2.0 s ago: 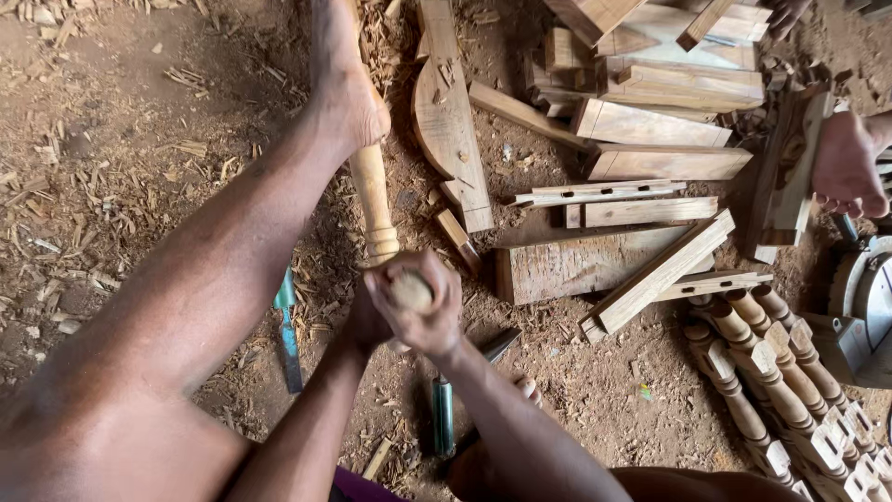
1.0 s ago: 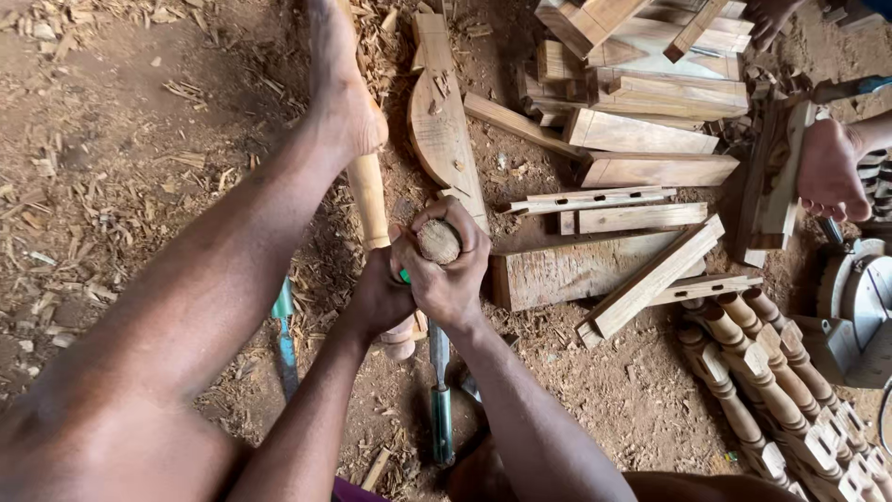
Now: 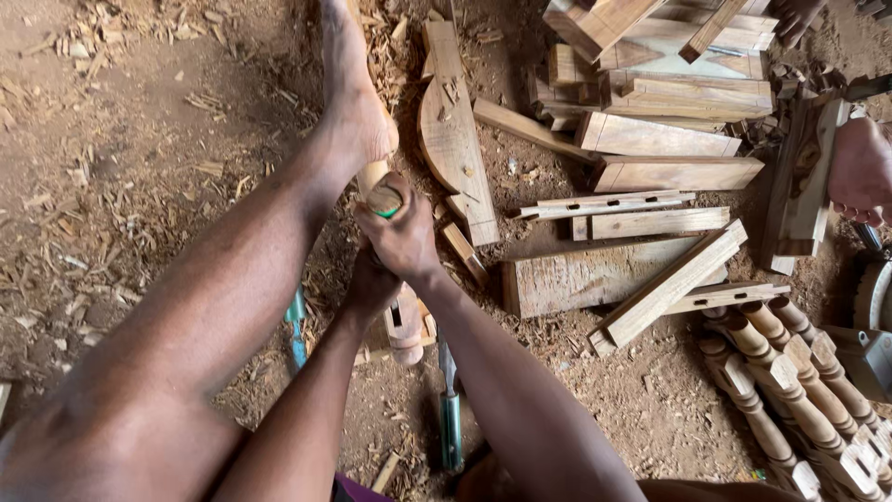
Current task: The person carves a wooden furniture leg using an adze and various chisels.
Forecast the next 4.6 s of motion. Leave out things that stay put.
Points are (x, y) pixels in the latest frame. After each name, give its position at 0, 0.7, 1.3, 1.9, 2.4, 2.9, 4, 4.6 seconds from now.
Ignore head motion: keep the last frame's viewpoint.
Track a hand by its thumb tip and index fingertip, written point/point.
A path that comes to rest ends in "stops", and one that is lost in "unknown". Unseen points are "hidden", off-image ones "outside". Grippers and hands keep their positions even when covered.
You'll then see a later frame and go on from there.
chisel with bright green handle and wooden butt: (386, 216) (365, 256) (377, 311) (385, 282) (413, 300) (428, 289) (424, 338) (360, 302)
adze with steel head and wooden handle: (519, 361) (519, 361) (514, 356) (563, 310) hidden (678, 390) (640, 313) (850, 296)
left hand: (415, 245)/(415, 231) (423, 259)/(410, 241) outside outside outside outside outside outside
right hand: (365, 205)/(372, 201) (497, 351)/(515, 343) (485, 396)/(496, 401) (498, 355)/(500, 362) (500, 324)/(497, 298) (473, 381)/(491, 326) (460, 379)/(473, 308) (579, 384)/(593, 331)

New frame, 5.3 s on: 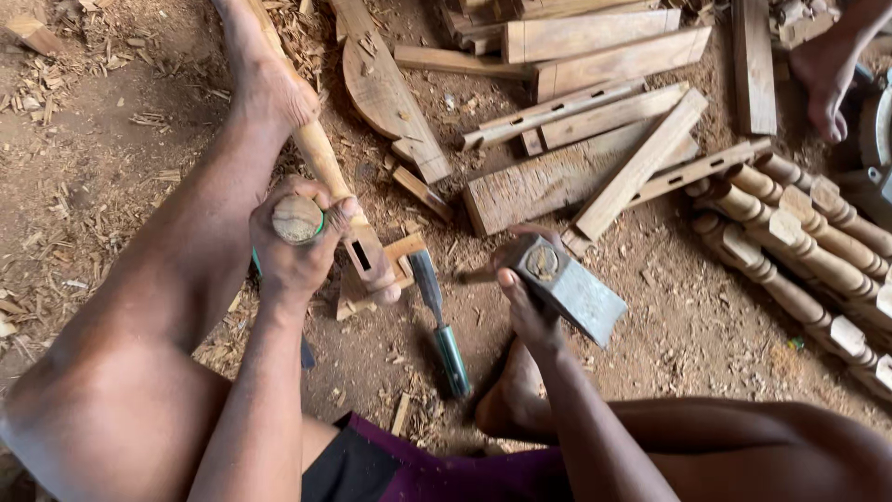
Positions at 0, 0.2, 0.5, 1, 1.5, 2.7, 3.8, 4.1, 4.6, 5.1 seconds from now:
chisel with bright green handle and wooden butt: (305, 223) (304, 227) (308, 225) (334, 236) (324, 225) (295, 239) (325, 240) (341, 220) (315, 186) (292, 205)
adze with steel head and wooden handle: (555, 279) (556, 292) (556, 300) (512, 313) (408, 244) (433, 293) (432, 294) (491, 279) (515, 296) (521, 298)
left hand: (349, 201)/(323, 226) (347, 207)/(324, 215) (353, 207)/(328, 215) (385, 232)/(364, 226) (368, 252)/(354, 198) (344, 261)/(314, 210) (347, 258)/(343, 216) (369, 212)/(353, 199) (333, 162)/(319, 159) (264, 124)/(295, 167)
right hand: (500, 272)/(515, 232) (498, 285)/(515, 241) (496, 291)/(512, 247) (402, 324)/(449, 226) (332, 284)/(371, 225) (319, 332)/(353, 203) (336, 352)/(363, 221) (415, 316)/(430, 256) (463, 308)/(462, 275) (461, 305)/(475, 247)

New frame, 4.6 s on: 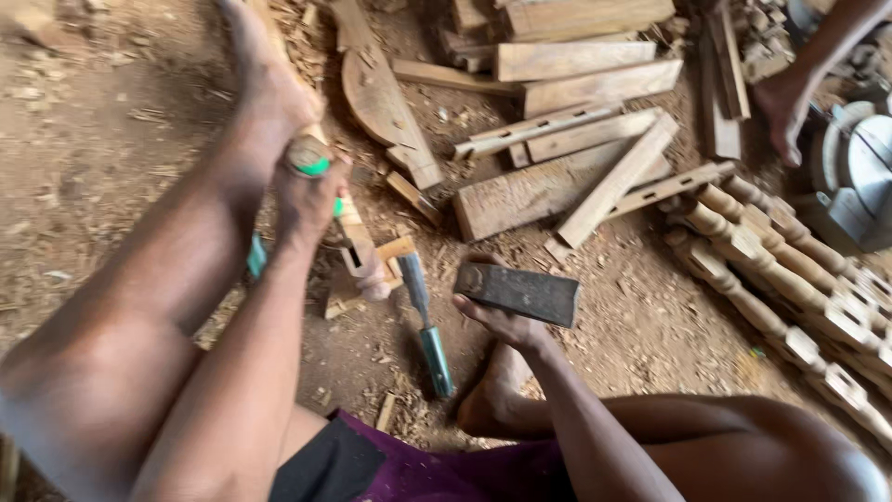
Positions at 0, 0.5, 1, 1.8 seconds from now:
chisel with bright green handle and wooden butt: (323, 184) (300, 201) (319, 313) (322, 306)
adze with steel head and wooden handle: (509, 290) (515, 289) (533, 280) (584, 271)
left hand: (343, 160)/(330, 158) (282, 123)/(306, 164) (321, 262)/(286, 272) (476, 310)/(471, 312)
right hand: (460, 299)/(459, 271) (459, 293)/(472, 243) (471, 289)/(484, 242) (551, 272)/(546, 238)

